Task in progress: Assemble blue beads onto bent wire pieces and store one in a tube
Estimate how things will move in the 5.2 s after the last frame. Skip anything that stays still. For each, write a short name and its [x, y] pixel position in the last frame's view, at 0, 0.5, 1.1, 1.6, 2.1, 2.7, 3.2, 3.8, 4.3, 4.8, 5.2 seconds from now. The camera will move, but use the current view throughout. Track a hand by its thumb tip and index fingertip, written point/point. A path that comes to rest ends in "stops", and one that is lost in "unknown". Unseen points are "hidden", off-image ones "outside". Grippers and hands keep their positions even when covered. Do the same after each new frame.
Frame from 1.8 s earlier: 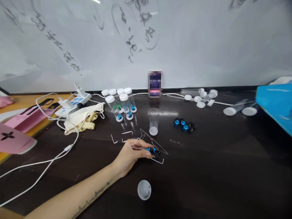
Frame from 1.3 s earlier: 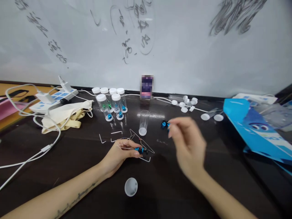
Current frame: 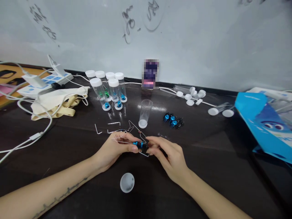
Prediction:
right hand: [151, 148]/[146, 141] [155, 148]/[146, 142] [157, 148]/[147, 141] stops

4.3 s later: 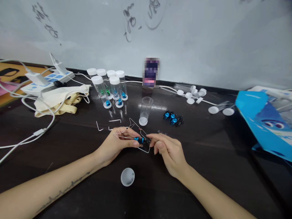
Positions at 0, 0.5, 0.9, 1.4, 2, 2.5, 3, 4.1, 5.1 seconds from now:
right hand: [157, 142]/[147, 138] [157, 142]/[147, 137] [157, 142]/[147, 138] [157, 142]/[147, 138] [157, 142]/[147, 137] [147, 143]/[147, 147] [147, 146]/[146, 145] [146, 146]/[146, 148] [147, 146]/[146, 144]

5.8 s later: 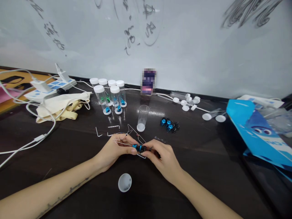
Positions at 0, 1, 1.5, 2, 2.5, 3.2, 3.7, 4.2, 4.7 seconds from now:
right hand: [143, 152]/[143, 151] [150, 145]/[143, 147] [144, 151]/[142, 151] [143, 151]/[142, 151] [142, 153]/[143, 151] [143, 151]/[143, 152] stops

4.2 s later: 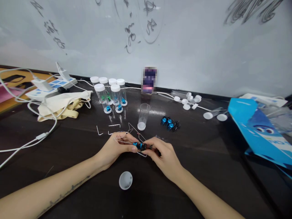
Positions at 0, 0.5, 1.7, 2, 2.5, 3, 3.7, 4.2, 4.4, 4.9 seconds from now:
right hand: [144, 149]/[143, 148] [145, 148]/[145, 154] [144, 150]/[144, 151] [144, 151]/[144, 149] [146, 147]/[147, 156] [144, 149]/[144, 151] [147, 147]/[144, 152] [149, 145]/[144, 149] [145, 148]/[143, 150] [145, 150]/[142, 148]

